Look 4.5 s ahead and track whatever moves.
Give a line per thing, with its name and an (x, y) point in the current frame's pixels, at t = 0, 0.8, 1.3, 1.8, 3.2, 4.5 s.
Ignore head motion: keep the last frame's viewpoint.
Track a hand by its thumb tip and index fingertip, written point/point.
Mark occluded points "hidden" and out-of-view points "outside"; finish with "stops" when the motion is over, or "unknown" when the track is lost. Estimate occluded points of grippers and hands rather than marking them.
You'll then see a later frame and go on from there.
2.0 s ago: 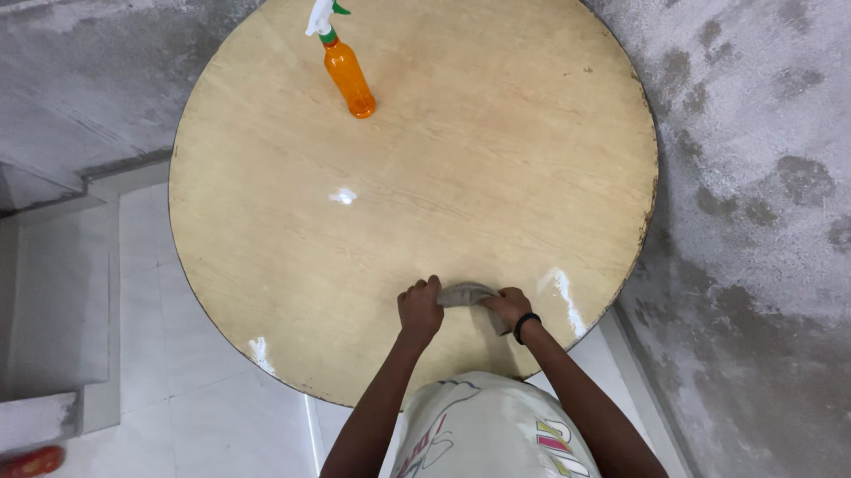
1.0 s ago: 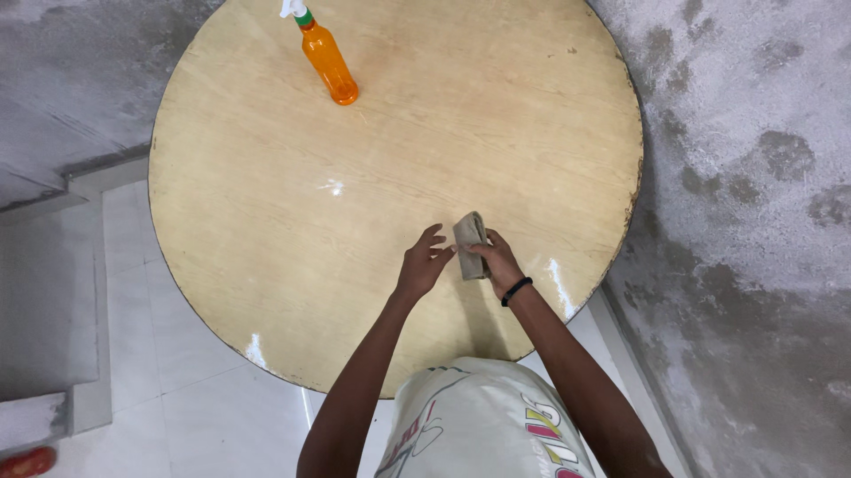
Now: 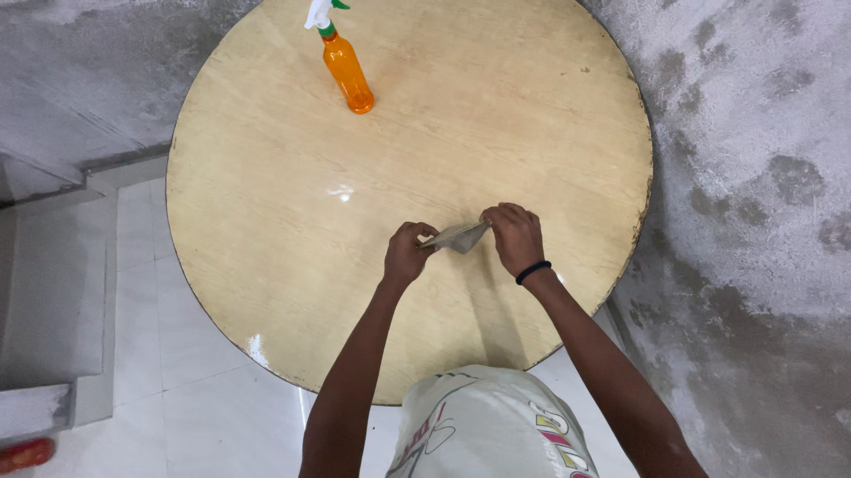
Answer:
grey cleaning cloth: (459, 236) (427, 231) (424, 284) (438, 274) (435, 259) (432, 261)
left hand: (439, 249)/(436, 236) (390, 250)/(395, 242) (407, 308)/(408, 283) (416, 293)/(397, 262) (429, 242)/(414, 218) (408, 264)/(412, 250)
right hand: (493, 221)/(484, 219) (466, 249)/(456, 243) (455, 300)/(450, 284) (469, 288)/(478, 255) (443, 263)/(443, 239) (462, 254)/(452, 243)

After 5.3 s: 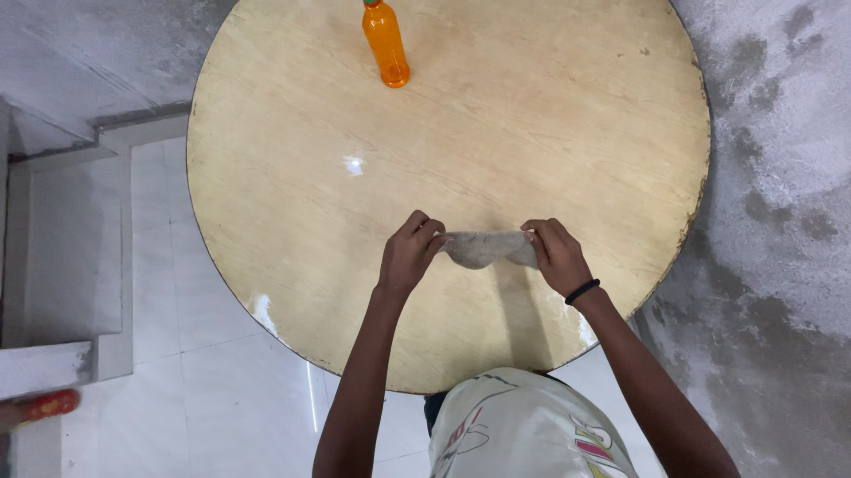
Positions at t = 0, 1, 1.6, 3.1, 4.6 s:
grey cleaning cloth: (487, 248) (483, 249) (480, 258) (492, 264) (392, 286)
left hand: (448, 240)/(441, 235) (429, 238)/(435, 237) (454, 284)/(457, 277) (467, 213)/(451, 202) (372, 281)/(338, 261)
right hand: (530, 237)/(526, 229) (531, 246)/(525, 239) (512, 284)/(507, 267) (397, 308)/(393, 302) (405, 294)/(420, 255)

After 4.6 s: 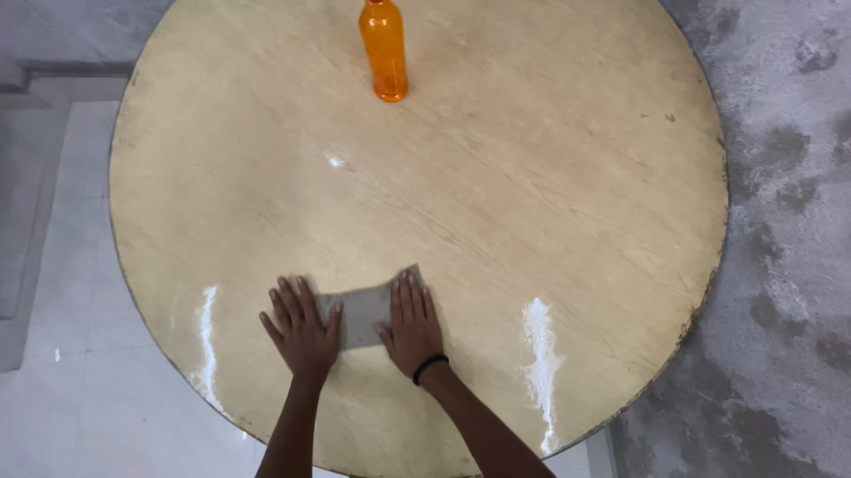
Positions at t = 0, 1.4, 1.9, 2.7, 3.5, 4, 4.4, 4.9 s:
grey cleaning cloth: (362, 317) (429, 367) (383, 239) (419, 326) (327, 334) (464, 265) (394, 258) (563, 331)
left hand: (339, 307)/(302, 278) (413, 366)/(386, 325) (369, 244)/(340, 210) (400, 317)/(379, 278) (310, 328)/(280, 297) (447, 257)/(426, 213) (370, 266)/(346, 234) (548, 312)/(525, 267)
right hand: (375, 326)/(399, 284) (430, 377)/(456, 341) (394, 249)/(426, 221) (434, 341)/(460, 311) (348, 351)/(366, 312) (488, 276)/(519, 253) (409, 281)/(434, 241) (556, 347)/(613, 324)

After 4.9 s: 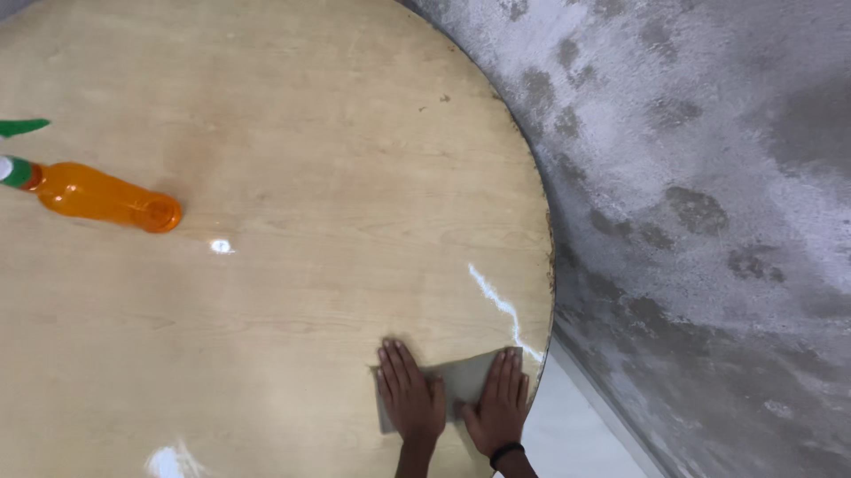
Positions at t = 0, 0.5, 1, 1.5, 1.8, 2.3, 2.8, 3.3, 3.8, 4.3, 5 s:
grey cleaning cloth: (455, 386) (318, 373) (463, 383) (414, 212) (379, 295) (512, 271) (459, 177) (508, 237) (434, 115) (469, 183) (390, 126)
left hand: (436, 372)/(393, 342) (307, 372)/(242, 373) (461, 376)/(424, 329) (408, 204)/(364, 166) (374, 291)/(357, 251) (508, 270)/(507, 224) (455, 179)/(447, 140) (502, 236)/(497, 196) (430, 114)/(396, 80) (464, 192)/(417, 160) (403, 141)/(347, 108)
right hand: (460, 398)/(499, 349) (331, 370)/(352, 320) (470, 389)/(510, 357) (422, 213)/(456, 174) (388, 306)/(401, 258) (520, 277)/(547, 243) (464, 180)/(480, 143) (516, 244)/(539, 214) (448, 112)/(468, 84) (497, 193)/(516, 162) (407, 123)/(416, 88)

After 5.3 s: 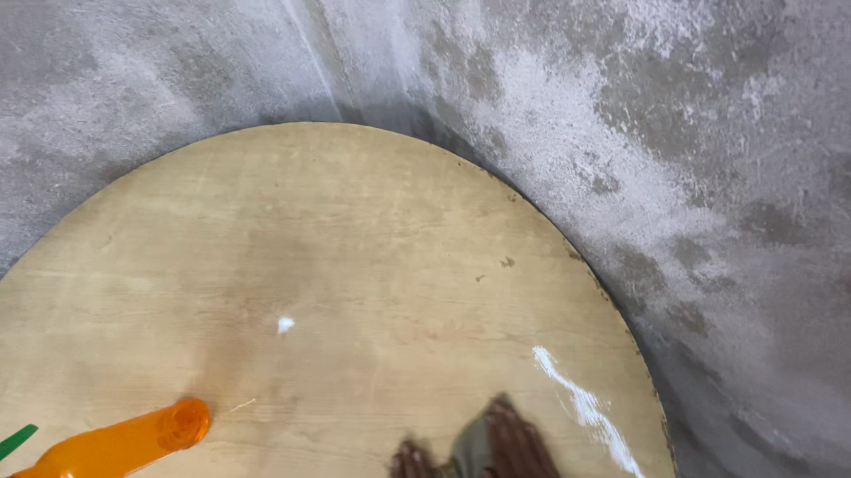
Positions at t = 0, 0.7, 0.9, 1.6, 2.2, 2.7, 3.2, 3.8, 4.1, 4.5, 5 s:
grey cleaning cloth: (469, 449) (399, 299) (397, 397) (457, 271) (457, 452) (436, 328) outside (459, 463) outside outside outside
left hand: (478, 464)/(424, 435) (417, 313)/(344, 286) (417, 406)/(343, 388) (465, 286)/(401, 239) (477, 475)/(399, 426) (454, 349)/(393, 309) outside (438, 473)/(386, 444) outside outside outside
right hand: (488, 457)/(496, 418) (418, 284)/(426, 242) (417, 385)/(411, 339) (484, 267)/(501, 228) (482, 456)/(487, 401) (447, 322)/(462, 277) outside (487, 447)/(511, 403) outside outside outside/(424, 475)

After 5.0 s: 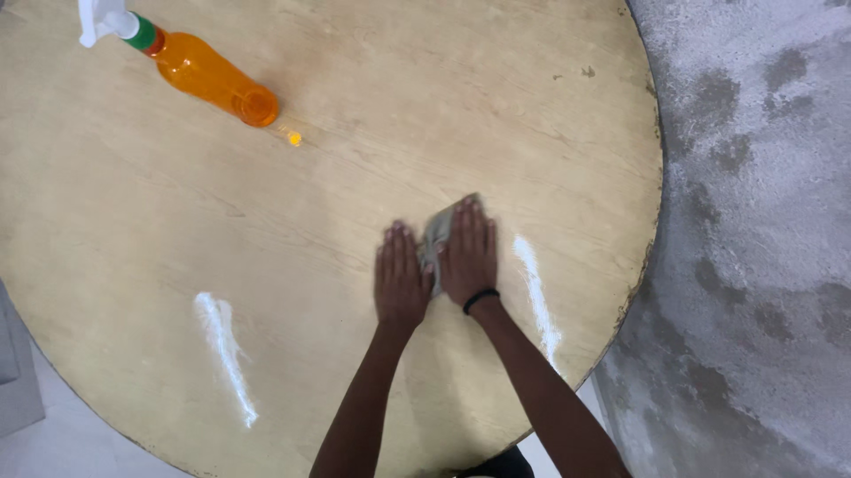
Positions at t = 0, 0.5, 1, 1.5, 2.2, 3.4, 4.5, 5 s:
grey cleaning cloth: (436, 246) (466, 378) (481, 239) (412, 381) (481, 277) (479, 316) (374, 451) (330, 335)
left hand: (431, 264)/(404, 230) (456, 393)/(445, 349) (465, 244)/(440, 202) (401, 385)/(368, 346) (477, 288)/(451, 245) (464, 313)/(436, 268) (361, 447)/(339, 406) (321, 340)/(294, 305)
right hand: (442, 244)/(463, 206) (475, 377)/(494, 340) (502, 236)/(536, 207) (429, 384)/(444, 343) (494, 273)/(527, 243) (502, 319)/(535, 289) (392, 455)/(416, 420) (344, 329)/(367, 296)

